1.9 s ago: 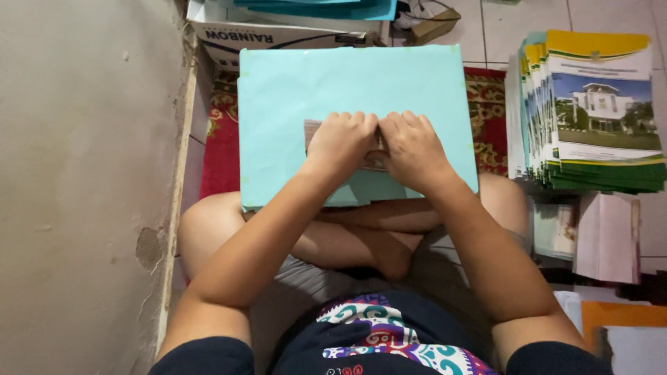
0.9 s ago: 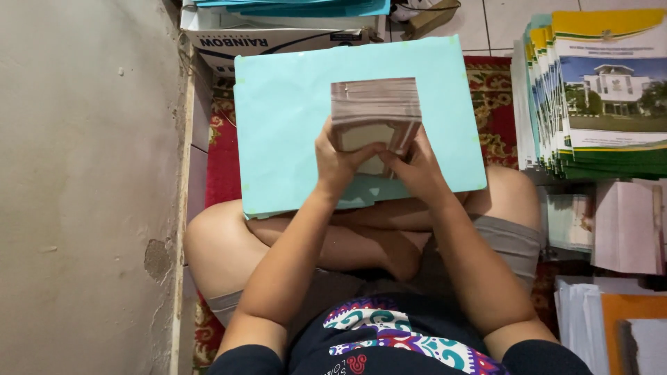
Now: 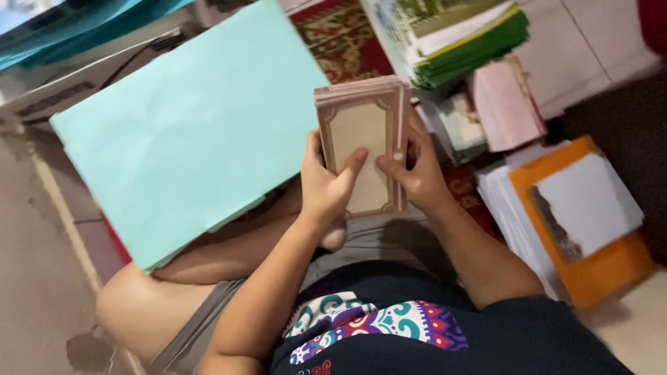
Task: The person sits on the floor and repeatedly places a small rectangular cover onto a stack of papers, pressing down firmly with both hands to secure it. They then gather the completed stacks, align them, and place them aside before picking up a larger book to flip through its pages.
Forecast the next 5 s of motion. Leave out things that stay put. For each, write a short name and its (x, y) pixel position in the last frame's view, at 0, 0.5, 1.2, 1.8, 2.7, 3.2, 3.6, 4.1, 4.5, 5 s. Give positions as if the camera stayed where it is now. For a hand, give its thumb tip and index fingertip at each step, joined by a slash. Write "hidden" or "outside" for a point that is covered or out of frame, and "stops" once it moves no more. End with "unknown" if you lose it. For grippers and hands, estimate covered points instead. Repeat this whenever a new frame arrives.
stack of brown-bordered cards: (364, 148) (476, 154) (540, 131) (535, 84) (505, 16) outside outside stops
stack of white floral-edged sheets: (584, 206) (584, 206) (584, 206) (584, 206) (584, 206) (584, 206) (584, 206) (584, 206) (597, 195) (564, 185)
left hand: (368, 149)/(339, 137) (471, 146)/(441, 145) (456, 145)/(461, 140) (468, 152)/(468, 145) (453, 155)/(460, 150) (455, 148)/(460, 148) (451, 153)/(454, 156) (455, 162)/(458, 164) (457, 163)/(461, 166) (466, 166)/(472, 169)
right hand: (378, 157)/(382, 135) (472, 162)/(476, 144) (533, 142)/(538, 143) (531, 95)/(529, 95) (524, 7)/(523, 2) outside (506, 48)/(508, 47) (562, 216)/(556, 217) (604, 223)/(567, 218) (579, 201)/(555, 200)

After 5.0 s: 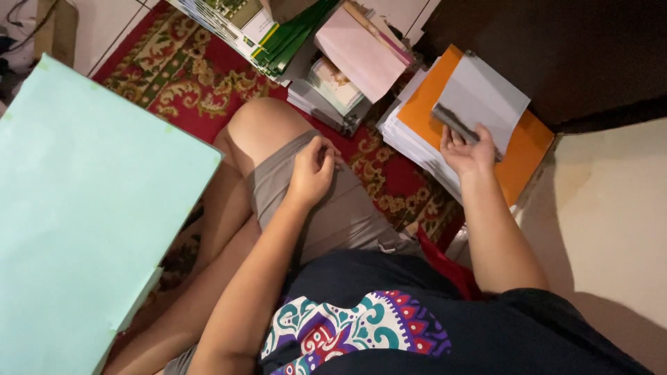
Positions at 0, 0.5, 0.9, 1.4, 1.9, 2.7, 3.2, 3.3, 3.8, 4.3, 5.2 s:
stack of white floral-edged sheets: (480, 104) (466, 90) (249, 113) (110, 197) (96, 197) (111, 195) (120, 173) (125, 169) (123, 164) (143, 160) (120, 205)
left hand: (330, 152)/(336, 153) (329, 160)/(331, 159) (247, 160)/(246, 126) (38, 240)/(49, 229) (56, 246)/(31, 240) (71, 246)/(54, 248) (87, 231)/(66, 230) (86, 229)/(68, 225) (79, 231)/(69, 228) (101, 211)/(86, 208) (151, 226)/(163, 226)
right hand: (481, 125)/(465, 130) (464, 93)/(457, 94) (274, 169)/(275, 147) (151, 157)/(159, 137) (157, 189)/(134, 151) (139, 178)/(138, 159) (147, 167)/(144, 138) (155, 165)/(152, 135) (158, 161)/(148, 132) (151, 148)/(161, 126) (50, 160)/(59, 129)

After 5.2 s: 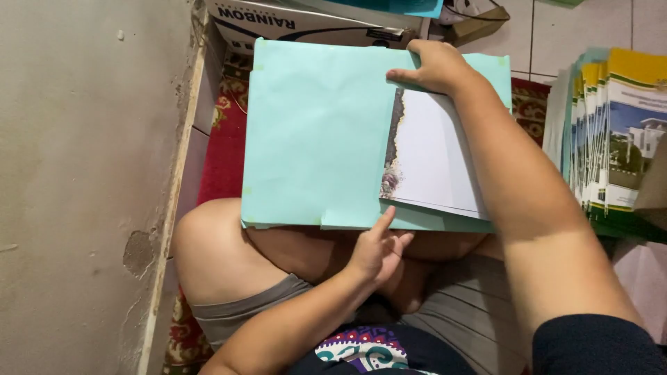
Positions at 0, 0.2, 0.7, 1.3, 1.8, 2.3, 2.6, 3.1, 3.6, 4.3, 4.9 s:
mint green board: (375, 138) (359, 122) (375, 202) (440, 130) (443, 149) (437, 153) (417, 179) (404, 164) (408, 168) stops
stack of white floral-edged sheets: (432, 152) (432, 152) (432, 152) (432, 152) (432, 152) (432, 152) (432, 152) (432, 152) (352, 153) (350, 142) (387, 155)
left hand: (392, 212)/(397, 222) (373, 206)/(386, 195) (261, 199)/(261, 171) (395, 45)/(387, 49) (443, 51)/(428, 72) (358, 96)/(361, 85) (277, 183)/(275, 176) (284, 161)/(286, 167) (304, 169)/(294, 149) (306, 135)/(289, 125) (350, 175)/(331, 146)
right hand: (385, 76)/(415, 67) (379, 54)/(408, 29) (497, 144)/(497, 123) (471, 221)/(468, 207) (401, 245)/(392, 242) (418, 273)/(406, 254) (446, 283)/(442, 288) (514, 210)/(536, 201) (471, 199)/(491, 180) (397, 180)/(407, 152) (439, 178)/(458, 147)

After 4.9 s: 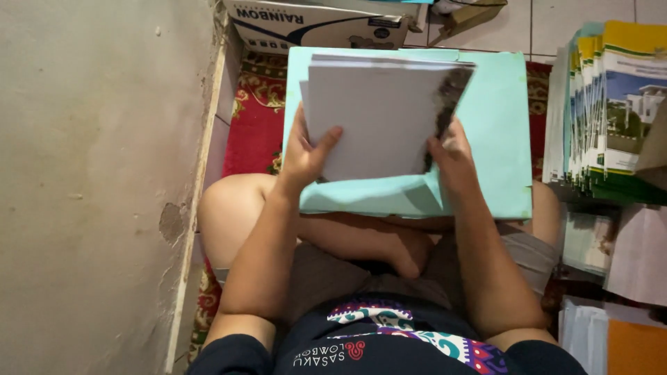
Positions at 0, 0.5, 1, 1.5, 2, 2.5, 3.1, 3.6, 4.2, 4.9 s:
stack of white floral-edged sheets: (380, 120) (422, 151) (421, 150) (414, 154) (413, 153) (439, 166) (460, 163) (457, 161) (477, 168) (477, 168)
single white floral-edged sheet: hidden hidden hidden hidden hidden hidden hidden (459, 162) (436, 163) (427, 165)
left hand: (344, 128)/(327, 104) (385, 153)/(370, 135) (382, 151)/(369, 144) (371, 132)/(373, 119) (369, 135)/(363, 126) (392, 153)/(377, 136) (482, 183)/(485, 154) (460, 172)/(467, 143) (417, 138)/(427, 118) (442, 152)/(451, 120)
right hand: (430, 141)/(447, 112) (459, 159)/(471, 144) (449, 165)/(455, 160) (461, 139)/(455, 150) (457, 149)/(456, 155) (488, 166)/(491, 168) (493, 165)/(496, 160) (509, 187)/(535, 162) (458, 190)/(454, 163) (465, 185)/(450, 149)

